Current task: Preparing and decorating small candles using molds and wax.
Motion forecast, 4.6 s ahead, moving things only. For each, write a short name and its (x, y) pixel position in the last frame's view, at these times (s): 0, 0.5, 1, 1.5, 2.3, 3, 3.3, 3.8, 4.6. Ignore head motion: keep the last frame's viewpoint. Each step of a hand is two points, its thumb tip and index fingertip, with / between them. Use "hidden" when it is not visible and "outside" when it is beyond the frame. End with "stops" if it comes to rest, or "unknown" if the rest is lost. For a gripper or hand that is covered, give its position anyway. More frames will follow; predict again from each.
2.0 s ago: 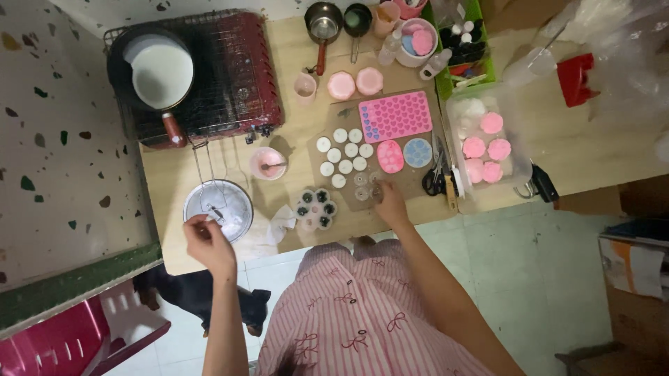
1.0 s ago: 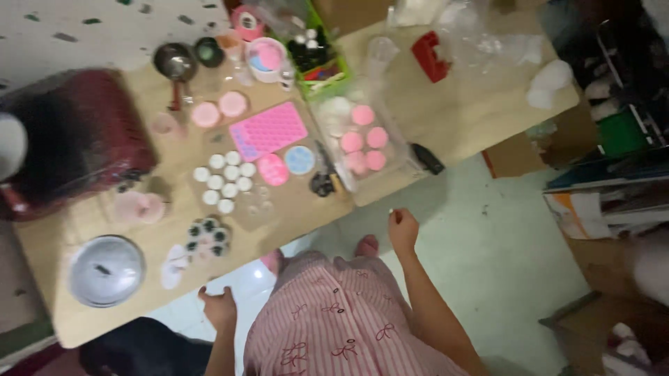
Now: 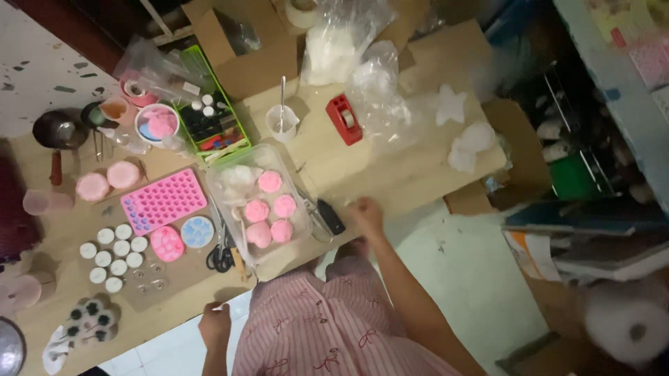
clear plastic bag: (385, 102) (418, 76) (480, 52) (445, 147) (395, 171) (395, 174) (394, 164) (389, 163) (397, 148)
white wax block: hidden hidden hidden (425, 115) (407, 135) (400, 167) (400, 162) (388, 161) (392, 157)
left hand: (225, 303)/(217, 302) (253, 301)/(246, 304) (346, 207)/(339, 202) (437, 172)/(430, 174) (389, 169)/(396, 173) (382, 173)/(363, 166) (382, 173)/(373, 156) (399, 175)/(381, 153) (387, 155)/(370, 148)
right hand: (349, 205)/(358, 202) (443, 79)/(441, 81) (474, 33)/(471, 34) (454, 198)/(446, 188) (410, 152)/(404, 161) (425, 163)/(411, 159) (417, 159)/(416, 158) (402, 156)/(397, 159) (429, 127)/(428, 118)

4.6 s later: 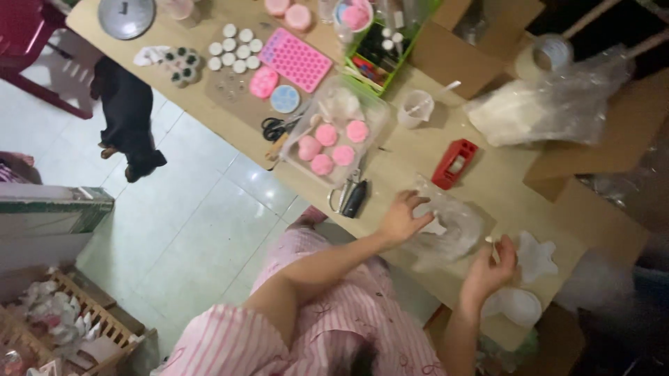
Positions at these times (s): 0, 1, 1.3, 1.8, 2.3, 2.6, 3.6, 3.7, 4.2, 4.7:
white wax block: (434, 225) (439, 224) (439, 224) (439, 224) (453, 228) (450, 222) stops
knife with wooden handle: (284, 139) (303, 143) (282, 133) (395, 214) (458, 259) (456, 267) (450, 242) (448, 241) (439, 241) (448, 239)
left hand: (432, 218)/(430, 200) (283, 162)/(286, 168) (257, 147)/(256, 155) (342, 254)/(346, 246) (430, 237)/(455, 222) (440, 234)/(460, 206) stops
right hand: (485, 243)/(494, 238) (391, 245)/(387, 244) (358, 216)/(361, 213) (364, 234)/(364, 229) (445, 281)/(450, 273) (444, 286)/(453, 283) (450, 252)/(431, 263) (446, 250)/(427, 264) (436, 249)/(425, 256) (449, 249)/(433, 258)

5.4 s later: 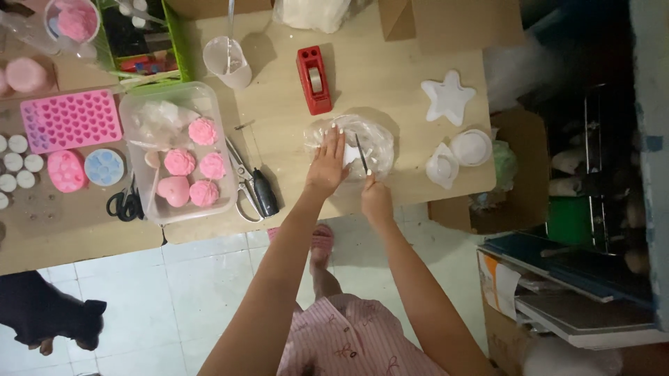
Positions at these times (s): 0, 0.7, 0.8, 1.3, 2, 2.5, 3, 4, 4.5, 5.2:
clear plastic bag: (352, 148) (351, 146) (351, 150) (350, 150) (352, 151) (350, 154) (344, 153) stops
white wax block: (349, 154) (350, 152) (348, 157) (347, 155) (349, 157) (345, 160) (339, 156) stops
knife with wooden handle: (365, 163) (361, 160) (362, 164) (362, 169) (357, 167) (353, 171) (364, 172) (346, 158) (354, 159) (351, 180)
left hand: (349, 168)/(340, 131) (348, 169)/(339, 132) (347, 166)/(338, 130) (346, 169)/(338, 131) (348, 170)/(337, 132) (346, 166)/(334, 133) (337, 176)/(330, 136) stops
right hand: (369, 173)/(368, 192) (360, 175)/(360, 181) (365, 180)/(367, 186) (369, 178)/(370, 199) (361, 181)/(360, 190) (356, 180)/(355, 185) (377, 195)/(376, 188) (355, 155)/(358, 158) (367, 155)/(374, 155) (357, 194)/(350, 215)

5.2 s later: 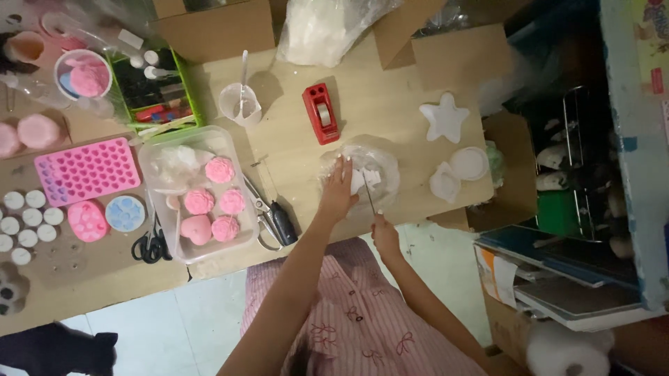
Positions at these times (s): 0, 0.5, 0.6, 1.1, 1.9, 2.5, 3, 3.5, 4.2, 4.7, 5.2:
knife with wooden handle: (370, 198) (366, 195) (366, 196) (362, 192) (361, 183) (358, 184) (355, 192) (360, 188) (357, 193) stops
left hand: (357, 199)/(348, 159) (357, 199)/(346, 159) (357, 198)/(346, 159) (357, 199)/(345, 159) (354, 163)/(343, 157) (354, 161)/(341, 153) (349, 164)/(338, 155) (354, 161)/(339, 159) (354, 161)/(339, 156) (353, 157)/(339, 151) (349, 157)/(340, 154)
right hand: (378, 213)/(371, 232) (372, 207)/(370, 229) (372, 207)/(368, 227) (368, 206)/(368, 217) (365, 196)/(360, 205) (363, 196)/(365, 205) (362, 213)/(363, 221) (368, 209)/(365, 216) (361, 210)/(360, 219) (359, 207)/(360, 217) (352, 207)/(354, 215)

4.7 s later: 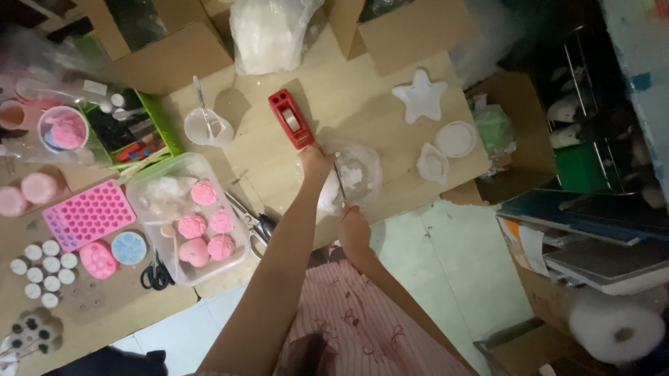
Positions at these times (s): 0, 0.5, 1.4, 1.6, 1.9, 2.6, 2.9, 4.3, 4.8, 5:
left hand: (336, 155)/(321, 152) (332, 156)/(324, 154) (334, 201)/(323, 170) (334, 201)/(319, 167) (334, 201)/(318, 169) (333, 180)/(323, 172) (337, 168)/(321, 172) (334, 170)/(319, 170) (333, 168)/(317, 167) (335, 169)/(318, 165)
right hand: (346, 206)/(350, 215) (341, 206)/(345, 213) (357, 208)/(363, 212) (358, 205)/(363, 212) (353, 206)/(356, 217) (353, 211)/(357, 219) (351, 208)/(356, 219) (344, 216)/(345, 222) (336, 214)/(336, 222) (335, 214)/(337, 222)

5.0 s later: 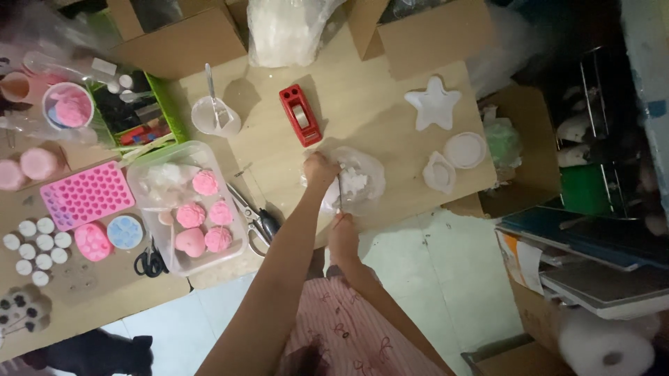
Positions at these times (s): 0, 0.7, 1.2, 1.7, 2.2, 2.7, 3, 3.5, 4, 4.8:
knife with wooden handle: (340, 194) (345, 193) (344, 191) (342, 190) (342, 191) (341, 192) (342, 191) (347, 203) (358, 197) (359, 199)
left hand: (341, 166)/(324, 161) (336, 163)/(325, 165) (338, 167)/(326, 163) (336, 166)/(322, 166) (334, 167)/(322, 168) (333, 167)/(326, 166) (328, 166)/(322, 165) (338, 164)/(325, 165) (338, 203)/(325, 166) (334, 200)/(324, 172)
right hand: (339, 212)/(340, 220) (354, 210)/(353, 217) (352, 206)/(355, 217) (351, 207)/(354, 218) (351, 208)/(354, 220) (348, 209)/(350, 218) (348, 206)/(349, 217) (355, 225)/(357, 228) (367, 213)/(368, 226) (369, 213)/(372, 223)

